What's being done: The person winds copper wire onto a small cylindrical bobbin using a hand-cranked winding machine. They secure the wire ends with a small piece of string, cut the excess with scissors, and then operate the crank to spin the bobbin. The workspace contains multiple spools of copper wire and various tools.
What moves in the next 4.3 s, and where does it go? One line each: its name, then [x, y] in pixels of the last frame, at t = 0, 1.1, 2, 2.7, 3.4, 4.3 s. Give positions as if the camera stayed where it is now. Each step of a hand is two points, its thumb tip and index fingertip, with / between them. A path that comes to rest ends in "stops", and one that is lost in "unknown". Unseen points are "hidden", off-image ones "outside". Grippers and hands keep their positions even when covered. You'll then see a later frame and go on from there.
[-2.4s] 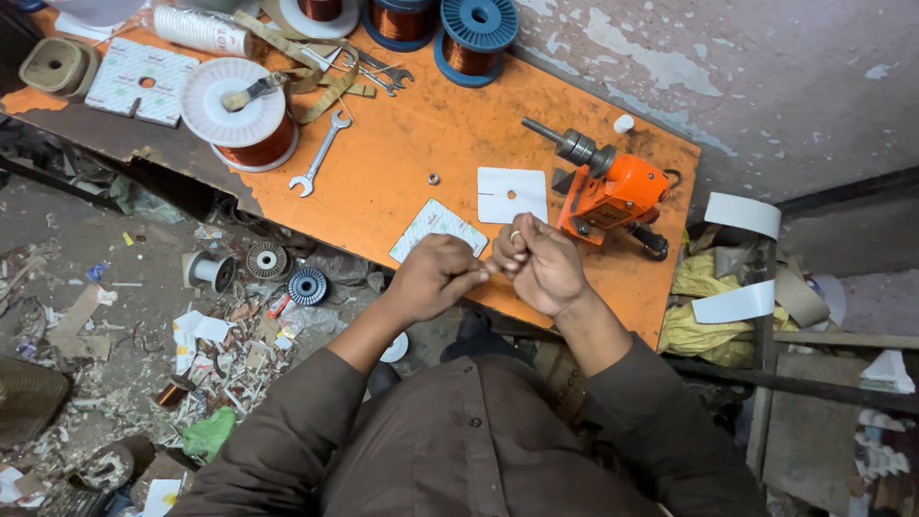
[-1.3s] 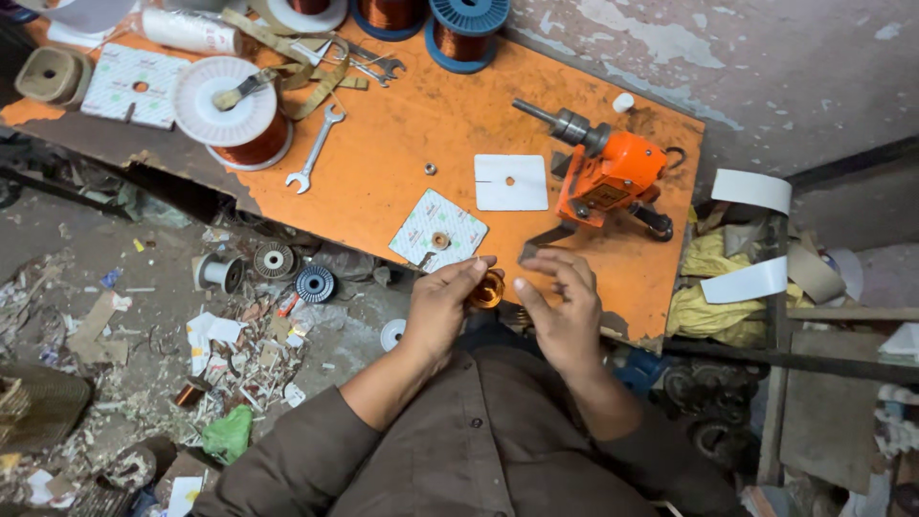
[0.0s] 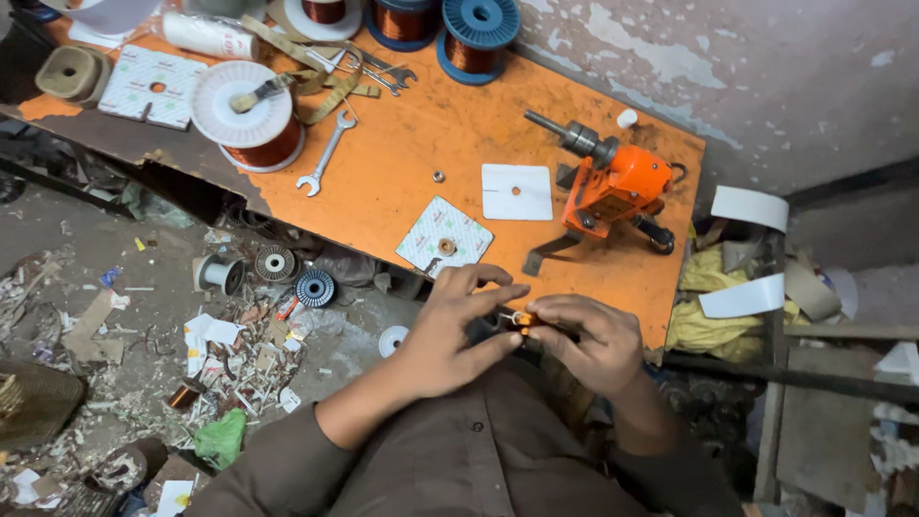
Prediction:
small copper wire coil: [523, 322] [531, 321] [531, 353] [532, 363] [521, 356] [517, 366]
left hand: [510, 342]/[518, 294] [525, 368]/[512, 298] [522, 357]/[516, 328] [506, 364]/[500, 352] [499, 363]/[490, 351] [500, 363]/[498, 358]
right hand: [538, 332]/[547, 313] [535, 348]/[543, 342] [521, 373]/[536, 356] [514, 389]/[542, 366] [508, 386]/[527, 367] [501, 395]/[522, 370]

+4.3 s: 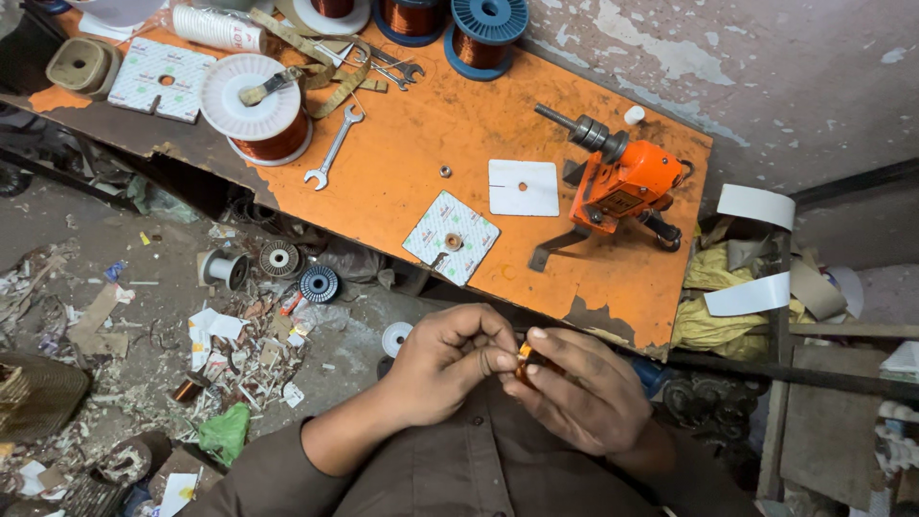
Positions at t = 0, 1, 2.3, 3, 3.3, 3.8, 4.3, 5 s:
small copper wire coil: [527, 359] [533, 367] [540, 339] [482, 282] [483, 266] [479, 271] [467, 253] [496, 229]
large metal scissors: [682, 171] [682, 171] [682, 171] [682, 171] [675, 179] [686, 183] [717, 180] [831, 220]
left hand: [509, 356]/[508, 352] [523, 377]/[511, 350] [501, 350]/[499, 357] [463, 308]/[469, 313] [464, 296]/[467, 301] [452, 282]/[459, 288] [443, 270]/[450, 275] [465, 263]/[471, 265]
right hand: [511, 388]/[533, 363] [518, 403]/[541, 370] [526, 368]/[545, 345] [667, 226]/[664, 168] [663, 239]/[670, 181] [658, 232]/[659, 223] [671, 225]/[705, 225] [713, 305]/[715, 264]

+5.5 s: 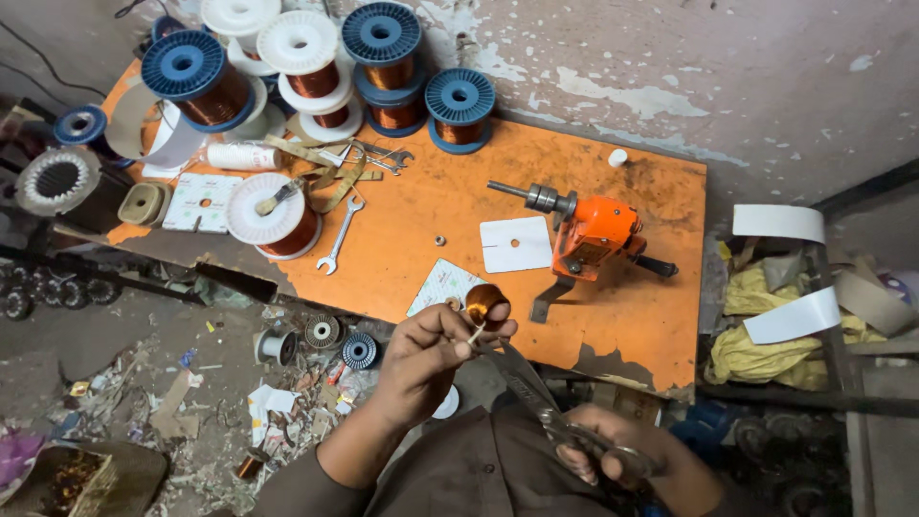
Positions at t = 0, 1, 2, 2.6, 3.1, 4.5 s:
small copper wire coil: [484, 304] [504, 324] [496, 327] [372, 242] [368, 217] [368, 217]
large metal scissors: [553, 416] [505, 400] [503, 405] [565, 367] [677, 362] [642, 324]
left hand: [463, 348]/[465, 345] [490, 374]/[489, 372] [479, 380]/[477, 380] [377, 243]/[383, 252] [362, 249]/[355, 249] outside
right hand: [614, 462]/[582, 461] [573, 484]/[532, 432] [563, 490]/[528, 433] [554, 426]/[569, 408] [652, 371]/[650, 379] [564, 408]/[573, 403]

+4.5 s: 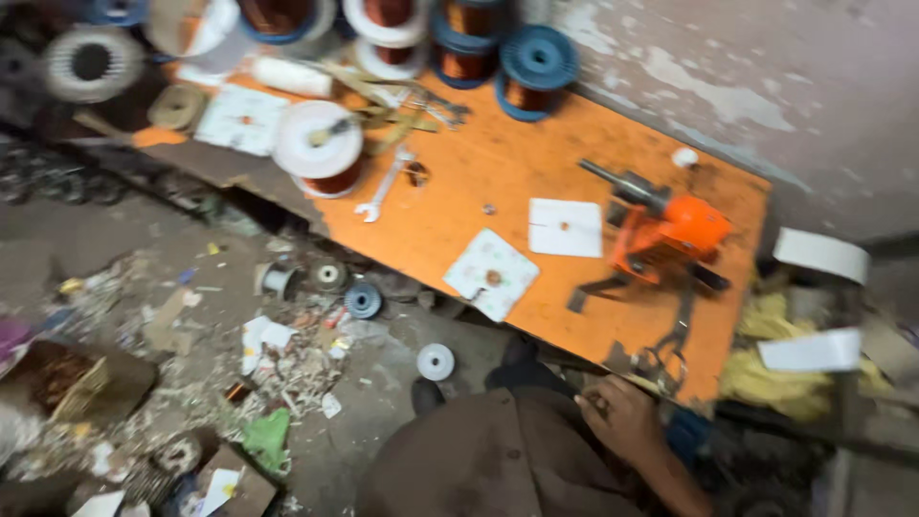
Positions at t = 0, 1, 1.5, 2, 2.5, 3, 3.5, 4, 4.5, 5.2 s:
green-printed square slotted plate: [491, 276] [491, 276] [497, 273] [522, 266] [575, 170] [571, 172] [596, 197] [606, 197] [606, 204] [600, 203]
small cylindrical bobbin core: [492, 277] [492, 277] [477, 262] [459, 246] [440, 227] [483, 197] [567, 181] [591, 194] hidden hidden
left hand: outside/[370, 507] [377, 493]/[366, 499] [480, 303]/[504, 269] [494, 294]/[494, 270] [437, 224]/[437, 201] [493, 205]/[487, 180] [568, 194]/[576, 166] [590, 204]/[602, 155] [558, 213]/[573, 146] [538, 260]/[521, 201]
right hand: [580, 401]/[589, 398] [537, 367]/[542, 360] [551, 359]/[560, 348] [551, 323]/[569, 286] [662, 155]/[639, 150] [608, 136]/[594, 132] [639, 159]/[614, 155] [634, 180]/[613, 175] [620, 166]/[607, 175] [612, 172]/[605, 175]

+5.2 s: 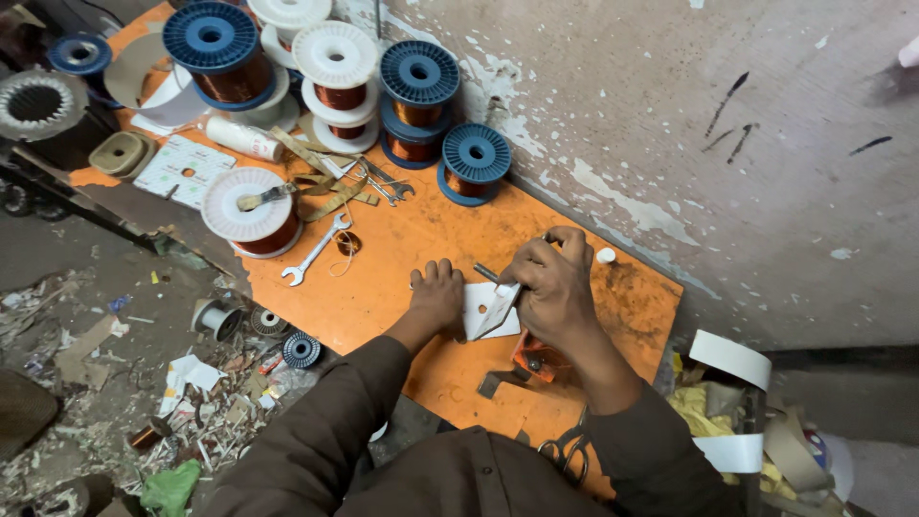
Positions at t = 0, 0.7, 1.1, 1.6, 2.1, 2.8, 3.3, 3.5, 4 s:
white square slotted plate: [481, 309] [426, 314] [443, 266] [474, 255] [495, 274] [492, 296] [486, 301] stops
small metal hex nut: [413, 285] [413, 285] [413, 285] [413, 285] [413, 285] [413, 285] [425, 277] [429, 273] [474, 262]
left hand: [459, 344]/[451, 282] [416, 327]/[412, 303] [438, 292]/[439, 276] [456, 296]/[473, 238] [471, 330]/[492, 262] [467, 335]/[497, 284] [418, 282]/[421, 279] [434, 269]/[435, 264] [470, 268]/[479, 254]
right hand: [513, 279]/[504, 282] [521, 276]/[506, 279] [514, 278]/[505, 281] [515, 280]/[502, 284] [516, 281]/[502, 277] [472, 330]/[489, 264] [475, 333]/[489, 270] [476, 334]/[487, 267] [474, 334]/[488, 262]

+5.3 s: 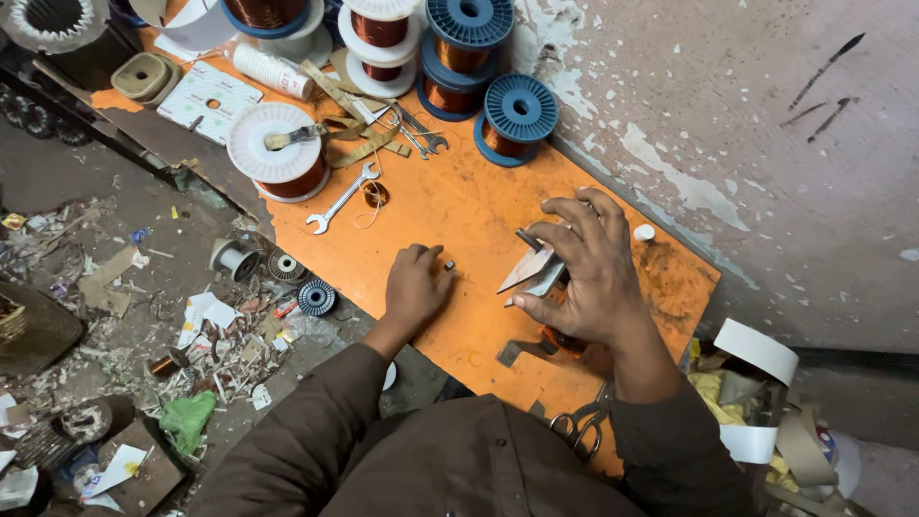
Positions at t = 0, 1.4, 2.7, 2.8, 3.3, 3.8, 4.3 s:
small metal hex nut: [449, 266] [510, 230] [517, 228] [518, 231] [521, 230] [524, 235] [547, 231]
left hand: [448, 274]/[439, 250] [497, 233]/[502, 228] [504, 229]/[509, 217] [497, 231]/[502, 215] [509, 231]/[510, 215] [510, 231]/[503, 206] [541, 235]/[530, 204]
right hand: [511, 302]/[534, 233] [508, 303]/[528, 231] [508, 301]/[531, 226] [509, 301]/[529, 227] [509, 299]/[531, 225] [511, 299]/[535, 226] [526, 290]/[547, 218]

